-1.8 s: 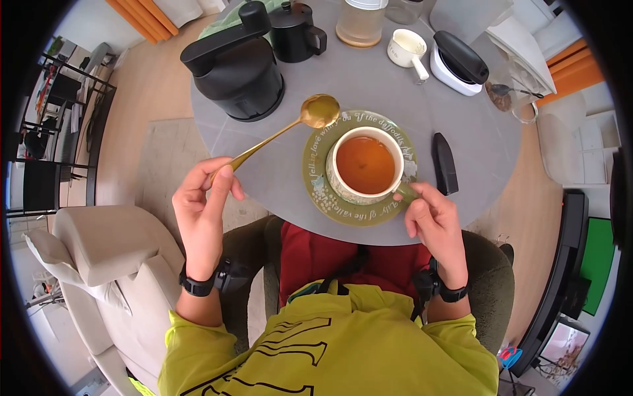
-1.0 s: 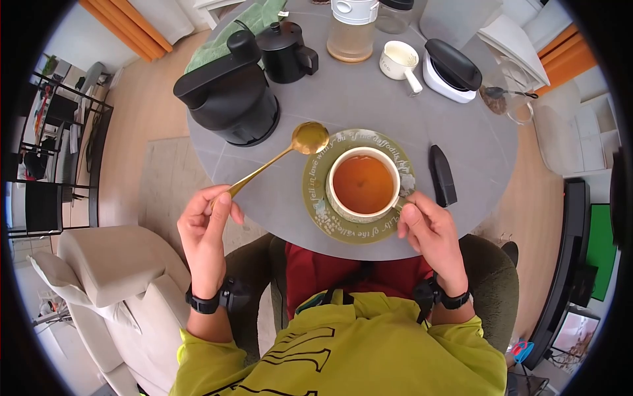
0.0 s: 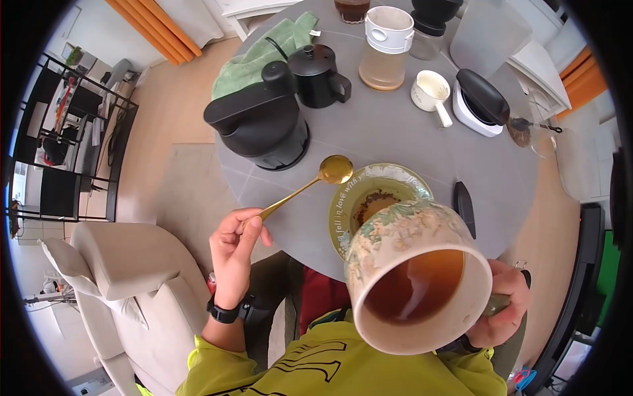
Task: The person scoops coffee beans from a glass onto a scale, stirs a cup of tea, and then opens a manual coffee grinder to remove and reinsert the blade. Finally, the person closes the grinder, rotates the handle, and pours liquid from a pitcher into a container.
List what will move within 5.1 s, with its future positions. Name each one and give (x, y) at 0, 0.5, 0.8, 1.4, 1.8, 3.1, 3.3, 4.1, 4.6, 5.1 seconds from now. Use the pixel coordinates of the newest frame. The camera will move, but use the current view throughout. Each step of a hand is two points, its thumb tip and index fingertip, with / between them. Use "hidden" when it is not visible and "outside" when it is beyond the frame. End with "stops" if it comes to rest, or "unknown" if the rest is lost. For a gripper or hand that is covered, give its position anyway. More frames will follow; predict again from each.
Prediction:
long gold spoon: (303, 189) (305, 189) (306, 195) (310, 198) (308, 195) (302, 198) (299, 200) (308, 212) (356, 250) (390, 226)
floral teacup with green handle: (416, 277) (424, 268) (424, 262) (426, 254) (428, 259) (413, 216) (398, 220) (386, 221) stops
right hand: (495, 319)/(470, 289) (508, 309)/(476, 285) (510, 301)/(478, 283) (512, 288)/(476, 277) (512, 296)/(479, 281) (481, 240)/(455, 252) (459, 238)/(438, 252) (442, 236)/(425, 250) (428, 240)/(429, 231) (426, 244)/(428, 234)

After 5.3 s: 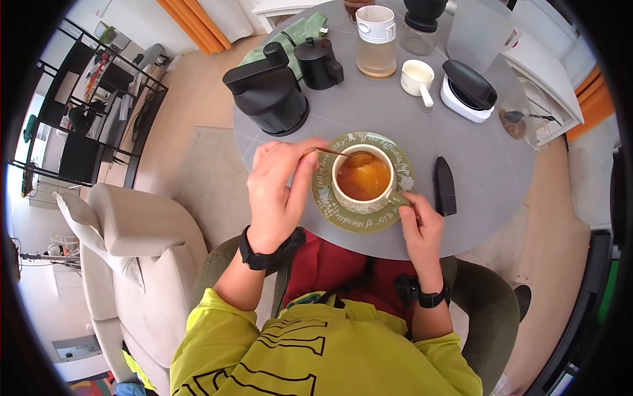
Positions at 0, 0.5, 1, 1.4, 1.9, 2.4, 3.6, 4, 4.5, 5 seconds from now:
long gold spoon: (338, 153) (348, 172) (328, 166) (350, 170) (328, 178) (334, 158) (331, 181) (336, 158) (334, 177) (330, 159)
left hand: (309, 155)/(319, 146) (318, 162)/(324, 158) (298, 161)/(306, 155) (322, 163)/(329, 158) (298, 170)/(305, 165) (310, 161)/(317, 156) (304, 173)/(310, 168) (311, 161)/(317, 155) (307, 168)/(312, 165) (303, 161)/(309, 158)

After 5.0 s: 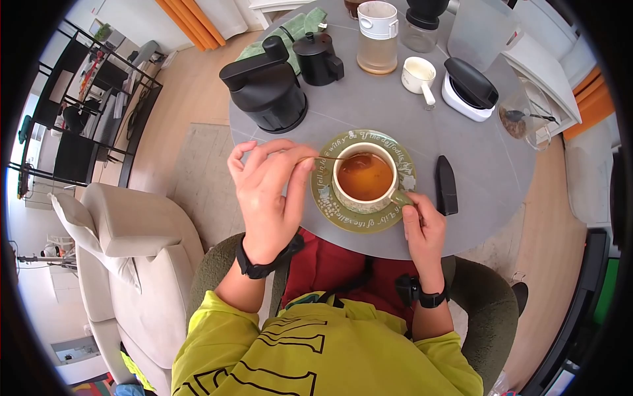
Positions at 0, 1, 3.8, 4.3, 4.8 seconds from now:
long gold spoon: (334, 158) (331, 176) (352, 172) (339, 173) (320, 175)
left hand: (306, 160)/(311, 157) (301, 163)/(306, 161) (322, 164)/(329, 157) (298, 185)/(306, 178) (276, 189)/(280, 186)

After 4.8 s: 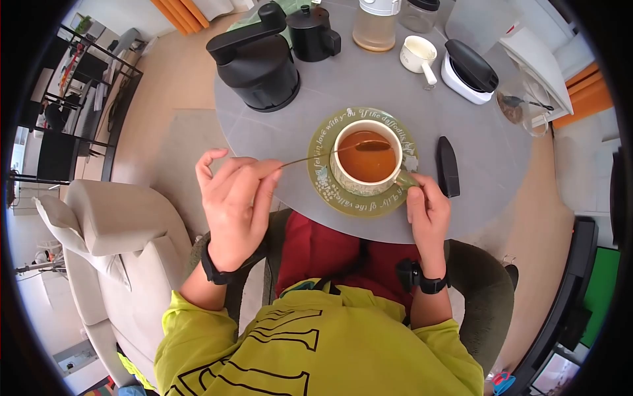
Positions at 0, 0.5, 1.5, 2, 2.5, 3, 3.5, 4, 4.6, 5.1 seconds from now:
long gold spoon: (323, 154) (311, 159) (281, 119) (277, 113) (271, 114) (278, 115) stops
floral teacup with green handle: (366, 157) (367, 157) (366, 157) (367, 156) (383, 182) (373, 188) (375, 184) (396, 186) (394, 190) (394, 175)
left hand: (273, 172)/(278, 168) (263, 168)/(268, 165) (232, 145)/(241, 136) (226, 138)/(234, 130) (227, 138)/(235, 130) (228, 135)/(236, 133) (227, 138)/(234, 135) (227, 140)/(233, 136) (226, 139)/(232, 135) (222, 138)/(228, 132)
right hand: (405, 187)/(406, 181) (408, 185)/(404, 180) (407, 181)/(402, 185) (412, 172)/(404, 194) (466, 211)/(432, 214) (457, 244)/(434, 225) (456, 233)/(434, 218) (497, 229)/(447, 230) (489, 234)/(445, 224) (481, 203)/(444, 211)

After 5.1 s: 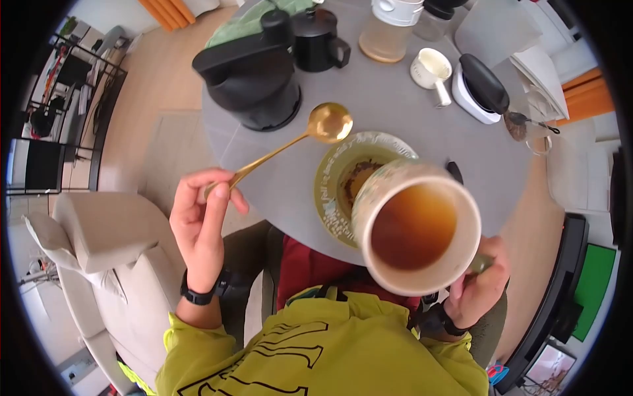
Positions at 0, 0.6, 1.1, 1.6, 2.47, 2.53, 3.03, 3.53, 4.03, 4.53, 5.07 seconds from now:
long gold spoon: (282, 148) (278, 160) (291, 171) (326, 200) (377, 181) (372, 179) (384, 197) (367, 203) (386, 189) (381, 201) (369, 212)
floral teacup with green handle: (415, 228) (380, 193) (375, 192) (378, 193) (382, 193) (382, 193) (385, 193) hidden hidden hidden (380, 193)
left hand: (221, 184)/(227, 175) (215, 201)/(221, 188) (226, 208)/(231, 193) (266, 221)/(268, 206) (339, 171)/(347, 163) (336, 173)/(341, 166) (349, 178)/(358, 175) (334, 192)/(341, 191) (365, 187)/(369, 185) (352, 190)/(357, 188) (341, 194)/(346, 192)
right hand: (499, 271)/(459, 262) (440, 218)/(421, 235) (431, 216)/(415, 236) (422, 220)/(409, 225) (411, 229)/(417, 219) stops

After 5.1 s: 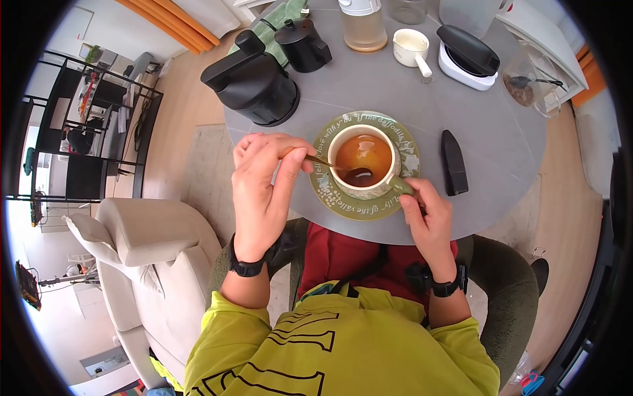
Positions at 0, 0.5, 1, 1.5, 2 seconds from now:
long gold spoon: (329, 165) (332, 140) (347, 157) (322, 158) (335, 139)
left hand: (300, 150)/(307, 149) (308, 142)/(314, 139) (314, 150)/(324, 149) (294, 149)/(299, 148) (307, 140)/(314, 138)

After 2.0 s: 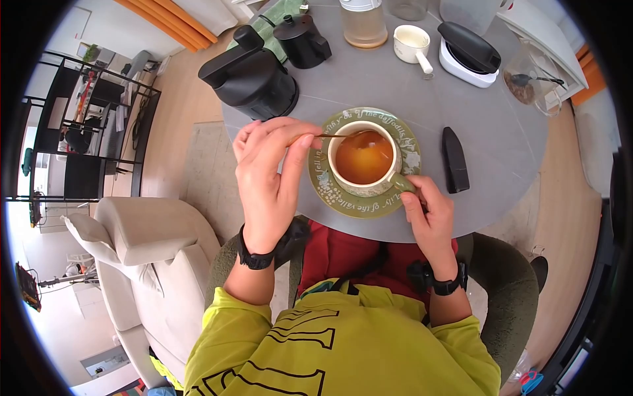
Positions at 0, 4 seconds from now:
long gold spoon: (336, 136) (324, 140)
left hand: (307, 137)/(315, 135) (295, 140)/(302, 139)

